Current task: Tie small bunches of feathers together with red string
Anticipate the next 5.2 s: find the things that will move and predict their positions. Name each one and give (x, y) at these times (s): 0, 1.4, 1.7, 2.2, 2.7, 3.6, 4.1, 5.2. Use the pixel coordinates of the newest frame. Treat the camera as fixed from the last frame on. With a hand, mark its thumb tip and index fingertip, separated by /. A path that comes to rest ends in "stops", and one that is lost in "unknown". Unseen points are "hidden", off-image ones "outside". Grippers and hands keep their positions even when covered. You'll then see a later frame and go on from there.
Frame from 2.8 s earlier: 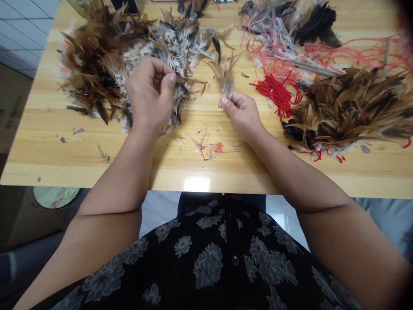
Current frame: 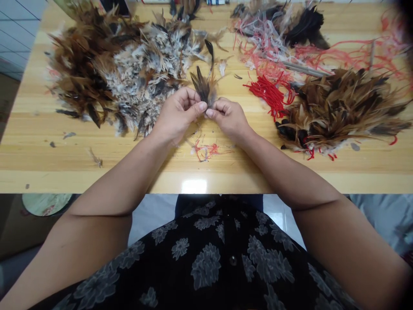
small bunch of brown and black feathers: (205, 90) (197, 95) (196, 94) (201, 88) (216, 77) (214, 78) (207, 84) (215, 77)
left hand: (216, 103)/(193, 106) (206, 95)/(194, 106) (209, 96)/(193, 107) (214, 109)/(193, 110) (176, 89)/(168, 87) (189, 102)/(173, 98) (205, 101)/(188, 101) (189, 104)/(181, 97)
right hand: (192, 109)/(209, 119) (194, 110)/(200, 116) (191, 110)/(201, 117) (188, 117)/(207, 120) (203, 90)/(209, 109) (199, 91)/(205, 109) (193, 101)/(203, 114) (204, 89)/(210, 108)

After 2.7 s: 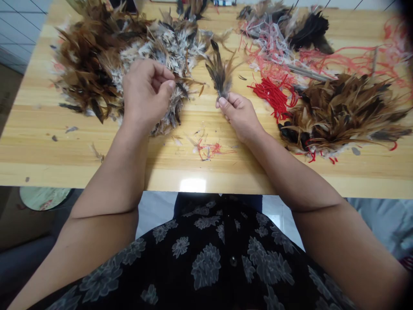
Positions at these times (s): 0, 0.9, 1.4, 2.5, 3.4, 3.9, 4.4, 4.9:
small bunch of brown and black feathers: (221, 77) (219, 78) (212, 83) (220, 77) (218, 79) (214, 82) (209, 87) (213, 88)
left hand: (180, 87)/(174, 85) (193, 101)/(177, 97) (210, 101)/(192, 100) (192, 103)/(185, 96) (188, 92)/(179, 82) (205, 99)/(190, 98) (207, 103)/(195, 106) (216, 107)/(202, 96)
right hand: (208, 90)/(212, 109) (204, 90)/(209, 108) (197, 100)/(206, 113) (209, 88)/(213, 108) (202, 89)/(212, 109) (200, 93)/(209, 112) (195, 104)/(208, 115) (193, 109)/(210, 117)

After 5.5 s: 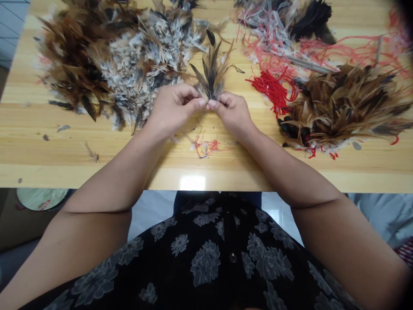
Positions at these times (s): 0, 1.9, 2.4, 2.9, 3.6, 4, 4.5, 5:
small bunch of brown and black feathers: (210, 80) (209, 74) (218, 70) (216, 73) stops
left hand: (211, 98)/(199, 104) (184, 78)/(166, 74) (183, 99)/(165, 99) (185, 102)/(171, 101) (194, 91)/(179, 91) (191, 92)/(168, 90) (207, 107)/(186, 100) (198, 98)/(183, 95)
right hand: (194, 95)/(203, 109) (199, 91)/(208, 109) (205, 82)/(211, 104) (202, 84)/(210, 104) (198, 87)/(211, 104) stops

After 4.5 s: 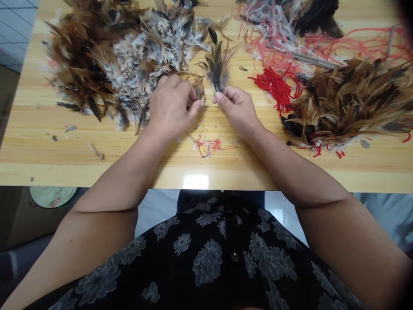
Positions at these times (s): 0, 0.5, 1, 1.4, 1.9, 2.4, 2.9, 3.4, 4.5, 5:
small bunch of brown and black feathers: (217, 71) (217, 71) (215, 73) (209, 78) (210, 76) (209, 76) (209, 81) (198, 81) (209, 72) (218, 69)
fluffy tan feather: (199, 89) (201, 87) (189, 69) hidden hidden hidden hidden hidden hidden hidden
left hand: (209, 106)/(188, 99) (200, 97)/(186, 95) (213, 85)/(186, 93) (219, 91)/(190, 95) (216, 90)/(197, 97) (224, 101)/(203, 105) (224, 103)/(203, 108) (212, 86)/(197, 100) (206, 109)/(196, 110) (195, 125)/(190, 121)
right hand: (201, 88)/(214, 104) (201, 87)/(213, 104) (198, 89)/(213, 105) (193, 96)/(214, 109) (191, 100)/(212, 111) (195, 108)/(213, 116) (202, 110)/(213, 117) (192, 106)/(201, 109) (197, 96)/(211, 108) (203, 88)/(212, 104)

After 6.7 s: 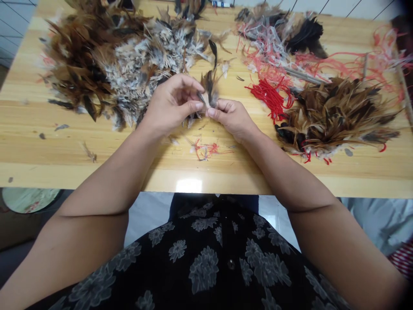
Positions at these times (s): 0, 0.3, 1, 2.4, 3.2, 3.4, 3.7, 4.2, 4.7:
small bunch of brown and black feathers: (209, 90) (219, 79) (219, 79) (221, 75) (217, 82) (218, 83) (219, 81) stops
left hand: (216, 102)/(198, 95) (199, 90)/(183, 93) (189, 111)/(186, 111) (215, 84)/(199, 77) (221, 82)/(208, 90) (221, 87)/(207, 90) (207, 83)/(193, 78) (195, 121)/(190, 121) (191, 104)/(189, 103)
right hand: (191, 111)/(205, 116) (201, 87)/(210, 107) (204, 85)/(212, 107) (200, 80)/(211, 103) (195, 96)/(213, 111) (195, 99)/(210, 110) (197, 93)/(211, 106) (203, 87)/(216, 105) (204, 89)/(212, 106)

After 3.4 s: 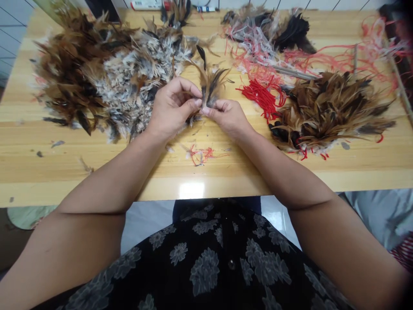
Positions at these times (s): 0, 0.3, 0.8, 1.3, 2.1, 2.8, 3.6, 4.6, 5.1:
small bunch of brown and black feathers: (208, 88) (209, 85) (212, 82) (212, 83) (211, 83) (211, 83) (206, 88) (204, 87) (194, 84)
left hand: (211, 91)/(199, 95) (197, 89)/(183, 84) (189, 126)/(184, 127) (184, 110)/(182, 109) (178, 114)/(181, 117) (197, 97)/(181, 97) (211, 95)/(198, 99) (213, 108)/(202, 110) (209, 101)/(185, 107)
right hand: (186, 106)/(203, 114) (188, 99)/(204, 110) (193, 93)/(209, 109) (195, 94)/(206, 109) (195, 96)/(206, 110) (194, 97)/(206, 111) (187, 105)/(200, 113) (191, 113)/(205, 122) (185, 109)/(198, 117)

